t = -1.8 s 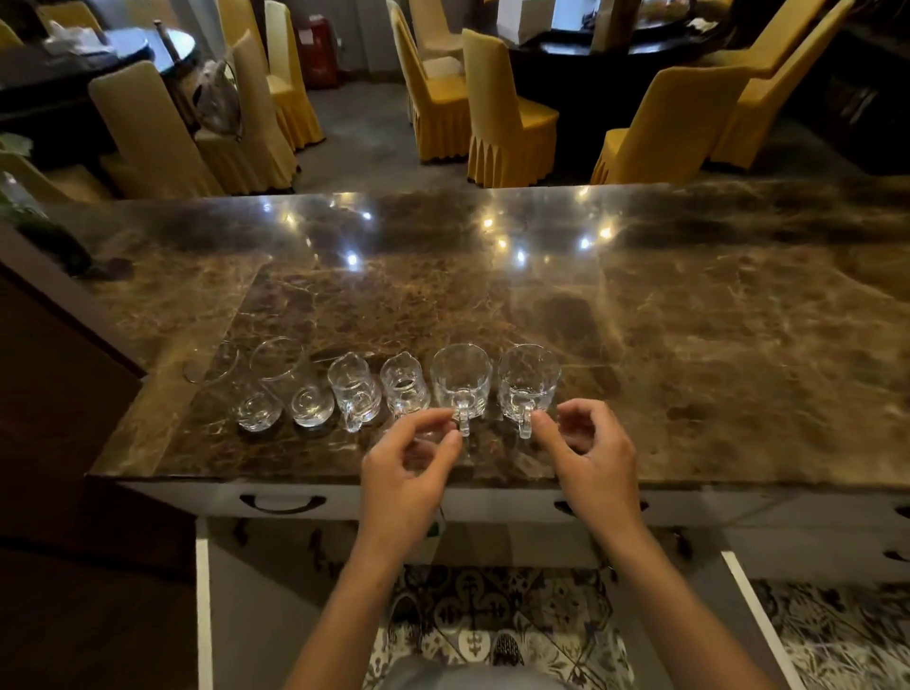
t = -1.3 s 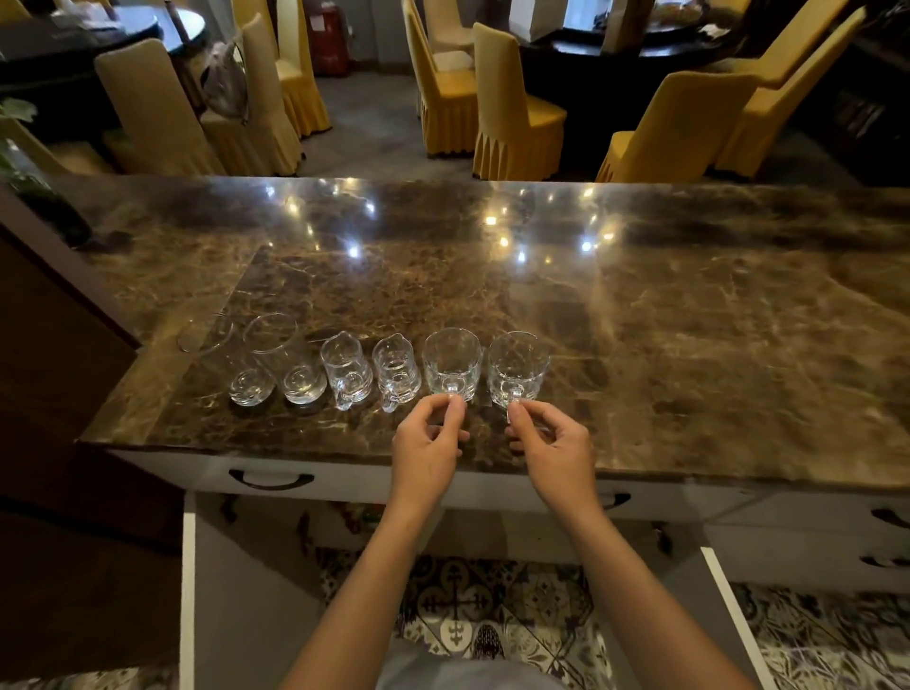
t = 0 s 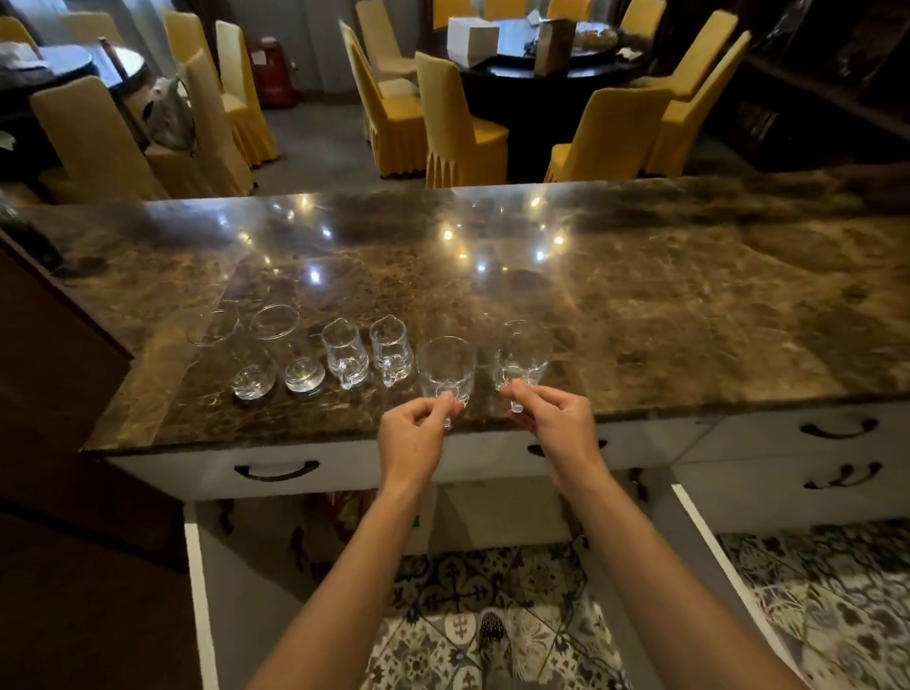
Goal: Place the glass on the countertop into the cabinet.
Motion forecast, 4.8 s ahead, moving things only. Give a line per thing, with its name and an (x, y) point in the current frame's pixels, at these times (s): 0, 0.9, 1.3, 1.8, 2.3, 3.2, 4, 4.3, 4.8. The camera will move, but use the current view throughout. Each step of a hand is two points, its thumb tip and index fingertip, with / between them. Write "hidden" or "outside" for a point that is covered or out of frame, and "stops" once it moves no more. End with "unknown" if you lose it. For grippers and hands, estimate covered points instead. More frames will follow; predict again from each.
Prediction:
glass mug with handle: (446, 371) (537, 543) (546, 565) (521, 513) (515, 487) (527, 477) stops
glass mug with handle: (522, 357) (623, 571) (620, 584) (562, 524) (545, 494) (556, 485) stops
left hand: (449, 393)/(462, 405) (551, 593)/(560, 603) (566, 611)/(575, 620) (532, 544)/(539, 549) (521, 511)/(524, 519) (531, 501)/(524, 501) (535, 498)/(530, 502) (534, 503)/(531, 508) (536, 522)/(526, 513)
right hand: (514, 384)/(503, 387) (620, 609)/(610, 618) (622, 617)/(614, 617) (559, 545)/(557, 552) (548, 509)/(545, 512) (558, 497)/(552, 498) (558, 496)/(560, 498) (547, 506)/(564, 501) (548, 525)/(568, 505)

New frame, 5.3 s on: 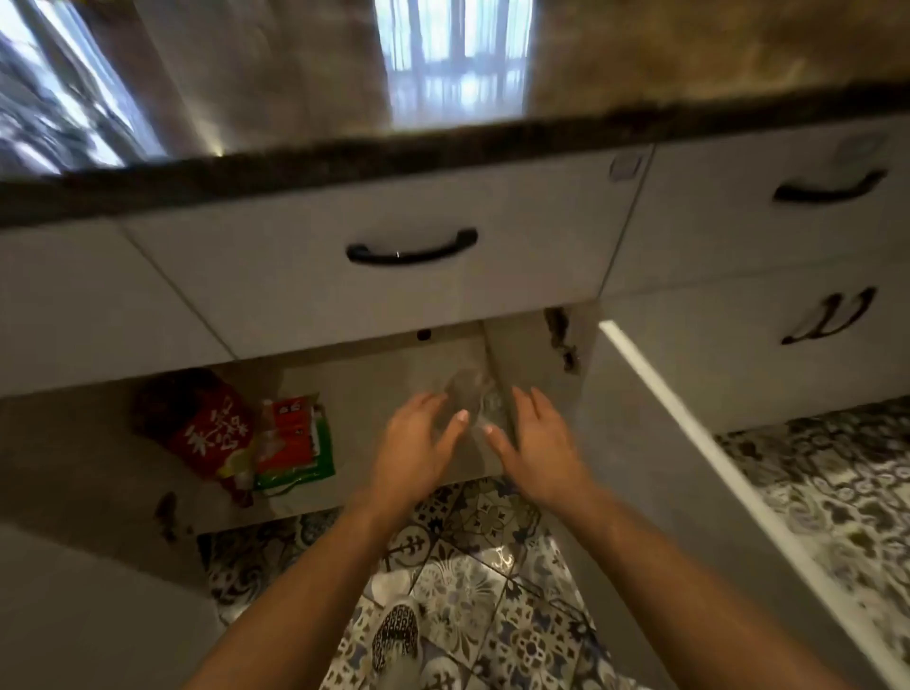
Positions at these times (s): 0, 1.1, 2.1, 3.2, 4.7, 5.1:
small spouted glass jug: outside outside outside outside (171, 290) (372, 432)
small spouted glass jug: (75, 91) (75, 91) (82, 94) (89, 91) (393, 298) (499, 448)
left hand: (465, 408)/(447, 390) outside outside outside (42, 300)/(99, 386) (356, 472)/(372, 535)
right hand: (487, 421)/(517, 384) outside outside outside (261, 267)/(271, 384) (493, 478)/(483, 540)

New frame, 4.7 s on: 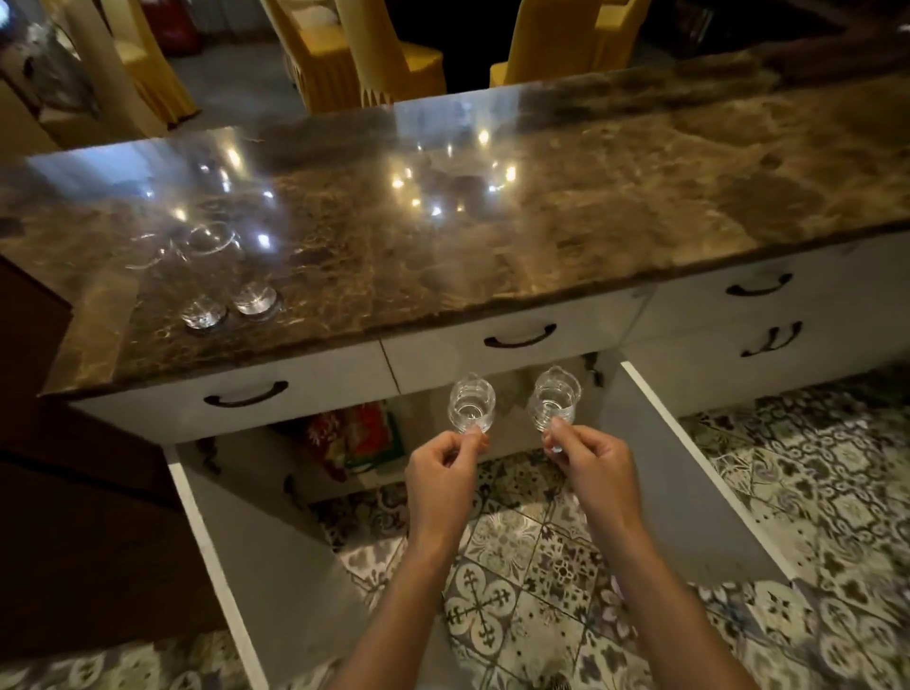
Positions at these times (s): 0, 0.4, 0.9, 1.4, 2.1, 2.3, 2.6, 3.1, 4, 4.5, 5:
small spouted glass jug: (472, 403) (529, 449) (498, 468) (477, 443) (468, 414) (468, 412) (468, 410) (470, 410) (470, 411) (481, 417) hidden
small spouted glass jug: (555, 398) (592, 456) (529, 463) (499, 439) (489, 410) (489, 408) (489, 407) (490, 406) (489, 409) (495, 416) hidden
left hand: (477, 425)/(490, 450) (534, 468)/(540, 494) (500, 480)/(504, 496) (478, 450)/(480, 461) (471, 420)/(473, 432) (469, 417)/(475, 426) (471, 416)/(474, 424) (472, 415)/(474, 423) (470, 420)/(471, 424) (482, 417)/(483, 422) (530, 406)/(528, 410)
right hand: (552, 417)/(538, 445) (593, 468)/(587, 494) (529, 471)/(528, 488) (499, 443)/(498, 454) (490, 420)/(488, 427) (488, 416)/(487, 424) (489, 411)/(488, 422) (489, 411)/(487, 422) (492, 414)/(492, 422) (506, 411)/(510, 411) (551, 403)/(556, 401)

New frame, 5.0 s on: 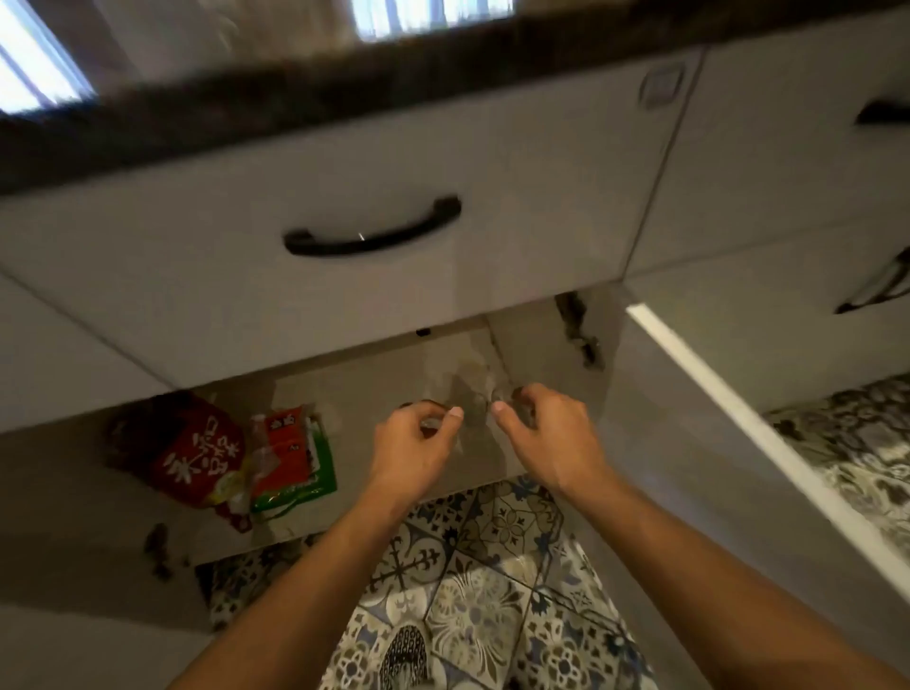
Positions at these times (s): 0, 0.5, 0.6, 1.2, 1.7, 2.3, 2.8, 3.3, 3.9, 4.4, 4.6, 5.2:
tall clear glass: hidden outside outside outside outside outside outside outside hidden outside (282, 612) (384, 479)
tall clear glass: hidden outside outside outside outside outside outside outside hidden outside (423, 594) (446, 471)
left hand: (457, 403)/(459, 412) outside unknown
right hand: (498, 398)/(514, 394) (173, 50)/(316, 94) unknown

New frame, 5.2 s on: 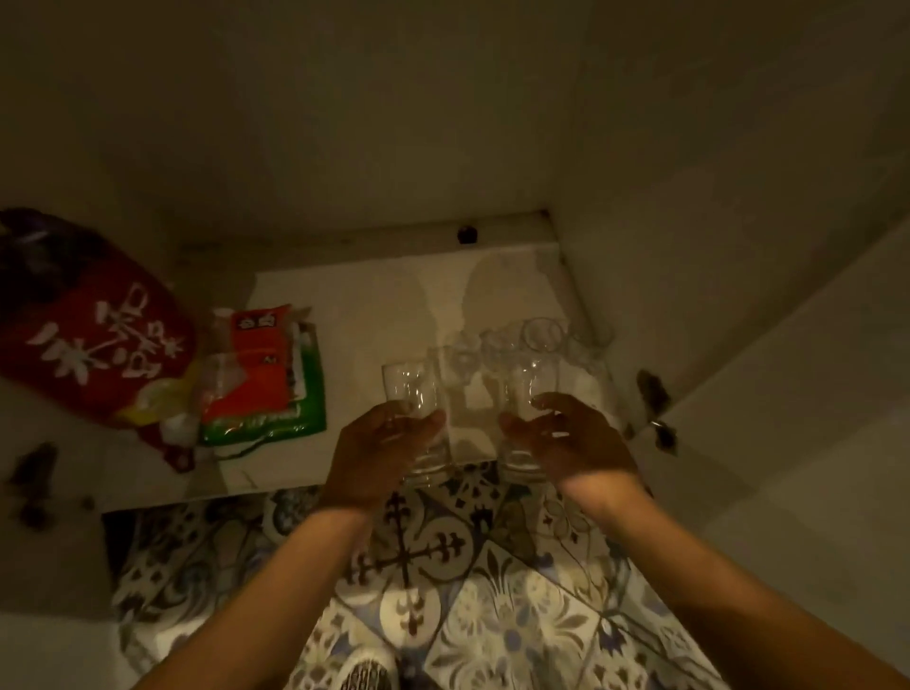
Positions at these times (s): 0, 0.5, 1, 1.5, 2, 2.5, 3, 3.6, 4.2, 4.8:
tall clear glass: (417, 414) (364, 383) (350, 367) (353, 368) (370, 352) (365, 351) (359, 357) stops
tall clear glass: (528, 415) (416, 391) (395, 371) (400, 366) (409, 349) (403, 347) (412, 351) stops
left hand: (445, 415)/(430, 409) (396, 405)/(379, 383) (379, 373)/(377, 379) (376, 382)/(375, 373) (399, 379)/(383, 356) (400, 379)/(385, 358) (405, 402)/(375, 372) (379, 320)/(347, 240) unknown
right hand: (499, 413)/(522, 401) (413, 407)/(435, 384) (404, 390)/(426, 366) (411, 388)/(425, 385) (422, 370)/(440, 362) (417, 367)/(436, 364) (419, 388)/(444, 378) (431, 311)/(480, 230) unknown

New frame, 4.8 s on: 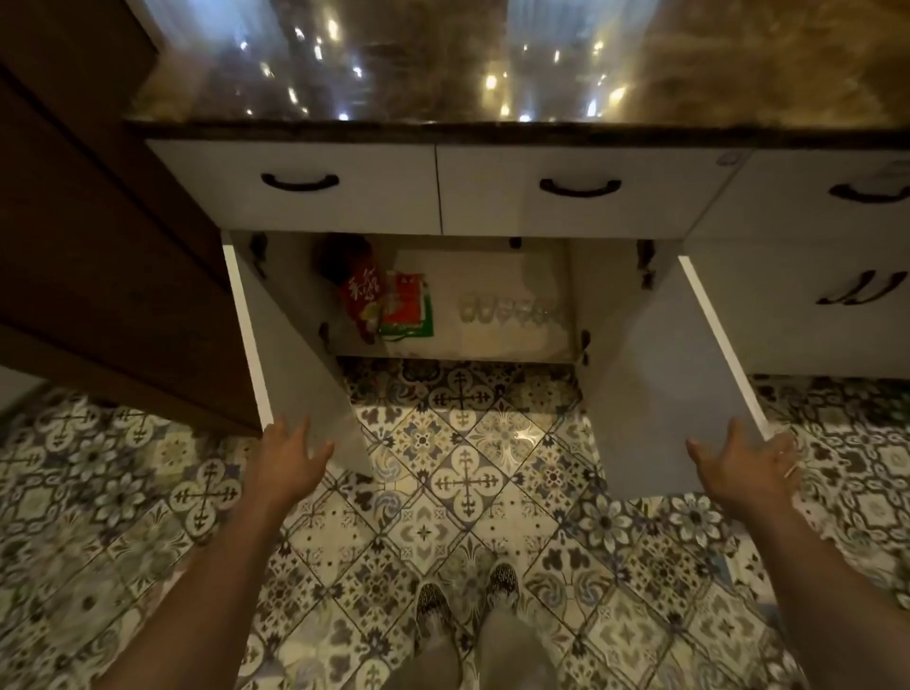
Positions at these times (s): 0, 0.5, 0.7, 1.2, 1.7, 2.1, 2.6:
white cabinet door: (291, 370) (291, 370) (293, 365) (328, 354) (367, 293) (357, 272) (342, 256)
white cabinet door: (675, 391) (675, 391) (676, 391) (627, 393) (575, 344) (562, 338) (588, 333)
left hand: (330, 439)/(303, 412) (333, 447)/(301, 416) (331, 447)/(302, 419) (385, 423)/(357, 389) (434, 335)/(417, 318) (433, 283)/(440, 274) (435, 266)/(440, 258)
right hand: (691, 442)/(738, 425) (697, 461)/(743, 448) (700, 468)/(747, 460) (671, 445)/(679, 462) (498, 337)/(495, 358) (466, 270)/(466, 283) (464, 257)/(468, 253)

